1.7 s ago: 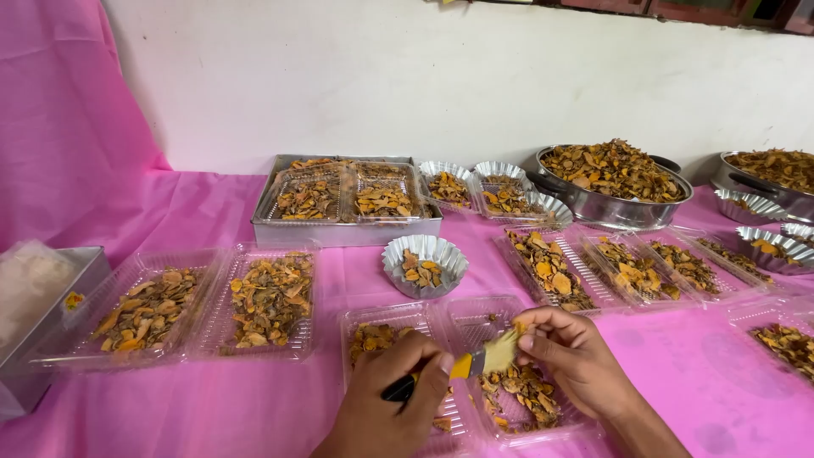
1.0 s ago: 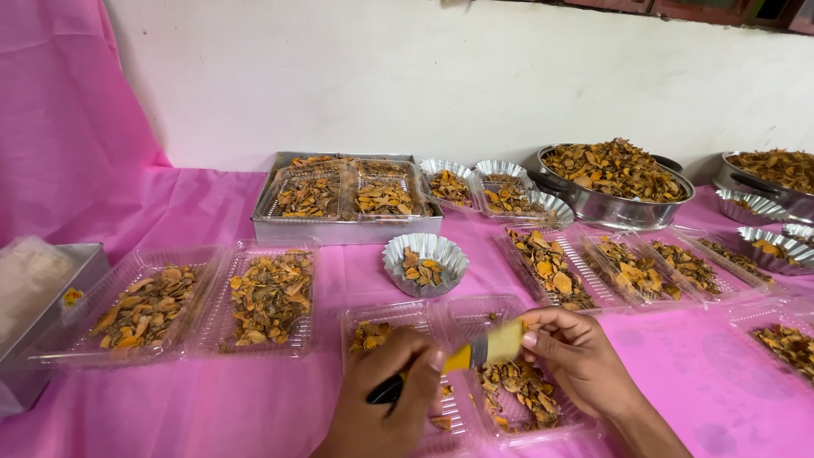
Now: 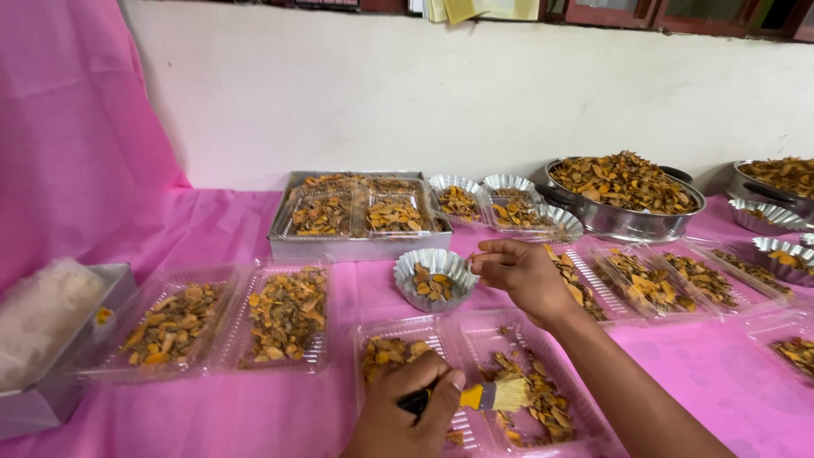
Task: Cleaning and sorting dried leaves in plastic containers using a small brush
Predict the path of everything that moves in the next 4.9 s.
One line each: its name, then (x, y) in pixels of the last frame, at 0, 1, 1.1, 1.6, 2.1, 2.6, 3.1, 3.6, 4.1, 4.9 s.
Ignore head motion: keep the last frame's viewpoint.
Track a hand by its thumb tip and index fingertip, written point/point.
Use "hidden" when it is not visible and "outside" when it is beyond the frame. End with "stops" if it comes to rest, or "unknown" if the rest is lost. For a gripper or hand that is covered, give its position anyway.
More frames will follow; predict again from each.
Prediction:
small paintbrush with yellow and black handle: (468, 397) (460, 375) (467, 370) (471, 391) (475, 380) (455, 364) (449, 366) (451, 370) (458, 374) (460, 376)
dried orange slice: hidden (530, 350) (531, 349) (523, 350) (537, 348) (532, 370) (518, 375) (451, 271) hidden hidden
left hand: (458, 375)/(443, 404) (449, 372)/(439, 395) (454, 377)/(455, 390) (464, 384)/(442, 411) (462, 381)/(467, 402) (430, 351)/(441, 376) (430, 348)/(435, 374) (444, 362)/(438, 390) (447, 369)/(437, 396) (450, 370)/(439, 397)
right hand: (474, 268)/(475, 253) (536, 354)/(532, 354) (536, 349)/(533, 359) (539, 345)/(530, 351) (542, 351)/(532, 357) (540, 373)/(524, 364) (533, 392)/(525, 381) (464, 277)/(464, 239) (523, 359)/(510, 362) (509, 357)/(505, 340)

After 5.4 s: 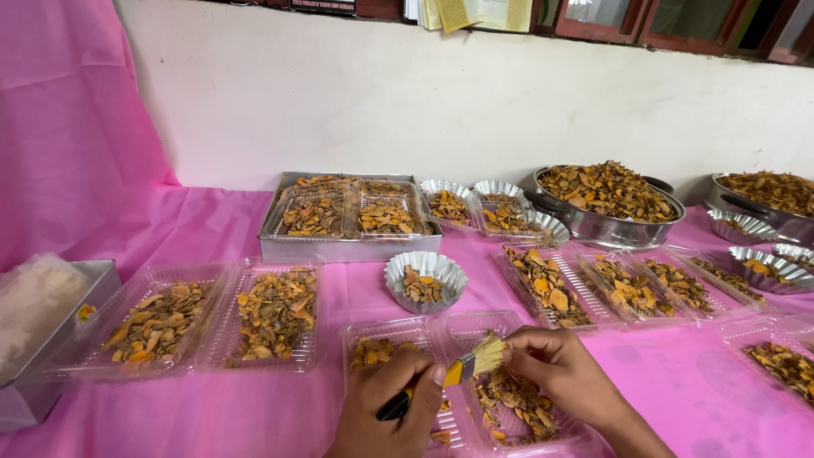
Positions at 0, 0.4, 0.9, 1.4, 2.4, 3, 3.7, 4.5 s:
small paintbrush with yellow and black handle: (450, 375) (459, 369) (459, 377) (461, 391) (467, 389) (466, 373) (446, 371) (430, 382)
dried orange slice: (506, 355) (505, 353) (508, 349) (500, 345) (511, 340) (520, 348) (522, 387) (514, 351)
left hand: (440, 372)/(434, 396) (451, 374)/(449, 391) (452, 377)/(440, 398) (456, 384)/(431, 407) (463, 383)/(440, 409) (459, 381)/(455, 395) (418, 343)/(428, 373) (411, 348)/(413, 375)
right hand: (500, 352)/(499, 374) (502, 356)/(486, 354) (509, 353)/(498, 347) (506, 348)/(502, 349) (519, 344)/(512, 343) (523, 351)/(512, 344) (537, 366)/(520, 359) (526, 337)/(520, 350)

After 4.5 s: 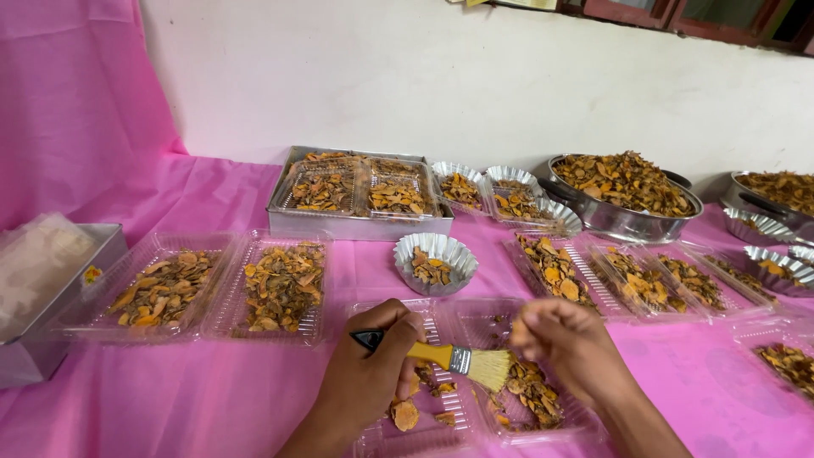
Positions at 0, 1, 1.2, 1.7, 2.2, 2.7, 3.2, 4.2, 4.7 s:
small paintbrush with yellow and black handle: (436, 356) (438, 353) (439, 353) (440, 347) (471, 365) (474, 363) (464, 362) (459, 343) (471, 349)
dried orange slice: hidden hidden hidden (511, 326) (515, 325) (528, 327) (529, 335) (524, 337) (526, 340)
left hand: (418, 322)/(419, 349) (422, 326)/(415, 356) (422, 325)/(414, 359) (426, 326)/(419, 351) (459, 363)/(451, 382) (459, 360)/(456, 384) (444, 343)/(453, 372) (435, 333)/(446, 359) (451, 340)/(452, 372)
right hand: (532, 317)/(525, 330) (511, 363)/(506, 365) (513, 365)/(505, 360) (515, 329)/(511, 346) (516, 333)/(512, 338) (532, 332)/(527, 333) (534, 338)/(530, 335) (524, 341)/(517, 325) (526, 341)/(516, 325)

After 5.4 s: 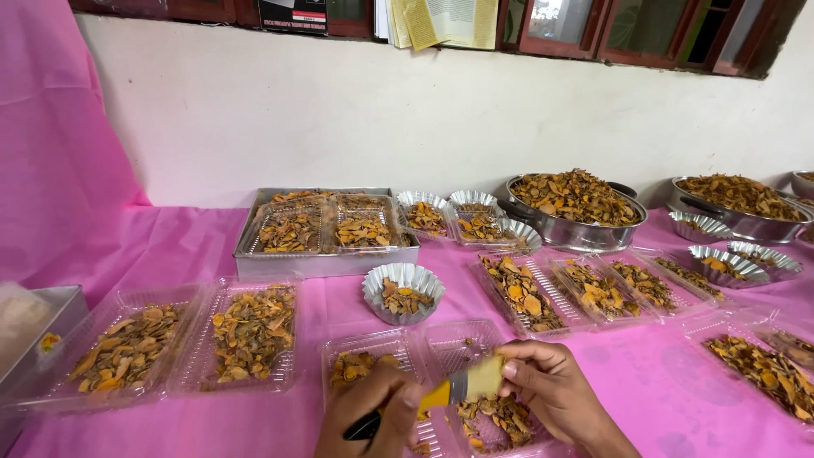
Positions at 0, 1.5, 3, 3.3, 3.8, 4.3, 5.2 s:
small paintbrush with yellow and black handle: (435, 397) (451, 394) (428, 383) (435, 378) (432, 379) (419, 394) (421, 394)
dried orange slice: (502, 366) (510, 364) (503, 368) (502, 369) (502, 372) (452, 293) hidden
left hand: (413, 389)/(424, 417) (439, 405)/(442, 419) (400, 372)/(417, 394) (406, 379)/(422, 392) (403, 374)/(418, 400) (401, 376)/(413, 388) (406, 381)/(405, 410)
right hand: (506, 369)/(497, 353) (510, 364)/(500, 357) (510, 367)/(502, 359) (509, 370)/(499, 360) (509, 373)/(498, 363) (456, 290)/(454, 304) (495, 380)/(494, 385)

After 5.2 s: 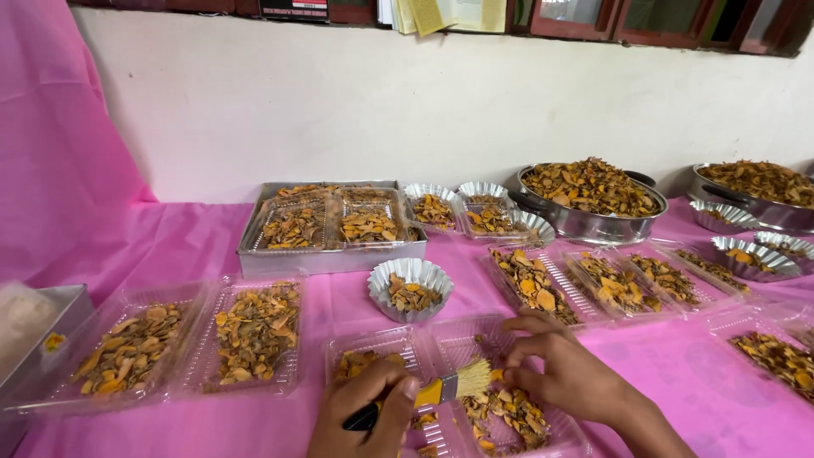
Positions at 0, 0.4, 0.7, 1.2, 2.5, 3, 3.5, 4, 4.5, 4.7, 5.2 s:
small paintbrush with yellow and black handle: (427, 394) (440, 389) (436, 389) (440, 396) (446, 384) (441, 380) (435, 395) (444, 397) (442, 410) (450, 410) (433, 391)
dried orange slice: (497, 375) (507, 363) (514, 370) (520, 377) (516, 382) (519, 380) (511, 361) (515, 359) (492, 331) (433, 266) hidden
left hand: (411, 381)/(410, 411) (422, 385)/(427, 410) (411, 372)/(420, 401) (414, 381)/(425, 411) (420, 386)/(432, 405) (413, 378)/(427, 399) (408, 382)/(418, 414) (422, 393)/(435, 414) (433, 391)/(420, 428) (434, 403)/(437, 420) (424, 387)/(427, 410)
right hand: (505, 378)/(504, 383) (513, 368)/(510, 371) (521, 381)/(509, 354) (520, 380)/(504, 365) (526, 380)/(512, 369) (530, 380)/(515, 365) (521, 366)/(511, 360) (524, 365)/(514, 364) (509, 331)/(502, 345) (453, 278)/(449, 271) (517, 393)/(493, 389)

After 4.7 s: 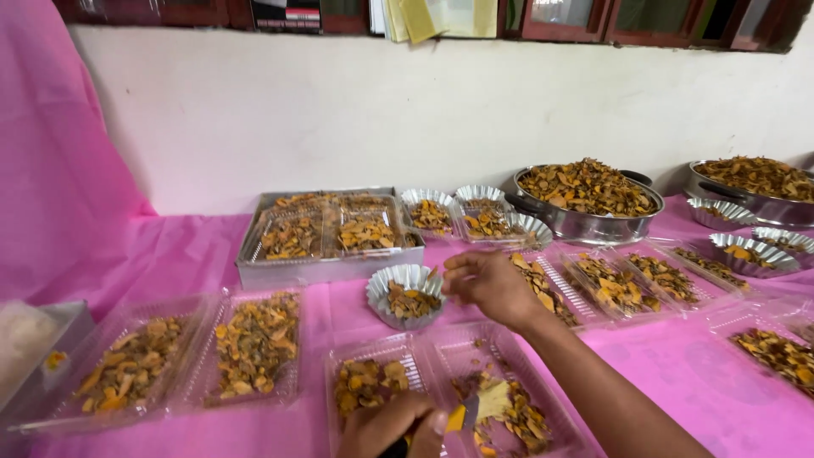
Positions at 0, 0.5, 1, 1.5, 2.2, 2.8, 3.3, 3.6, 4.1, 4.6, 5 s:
small paintbrush with yellow and black handle: (453, 420) (435, 402) (440, 408) (439, 403) (446, 405) (443, 423) (441, 421) (435, 411) (427, 396) (421, 400) (430, 407)
left hand: (437, 414)/(440, 431) (426, 398)/(430, 421) (425, 401)/(428, 424) (420, 398)/(430, 424) (423, 403)/(429, 429) (428, 404)/(420, 440) (418, 411)/(428, 433) (416, 398)/(424, 428) (390, 377)/(419, 402) (408, 380)/(406, 410) (417, 389)/(410, 422)
right hand: (453, 285)/(448, 278) (521, 399)/(496, 396) (519, 402)/(517, 404) (512, 368)/(512, 382) (514, 375)/(503, 364) (517, 382)/(509, 365) (506, 381)/(505, 373) (508, 382)/(508, 377) (521, 382)/(531, 380) (463, 301)/(495, 322) (541, 397)/(516, 402)

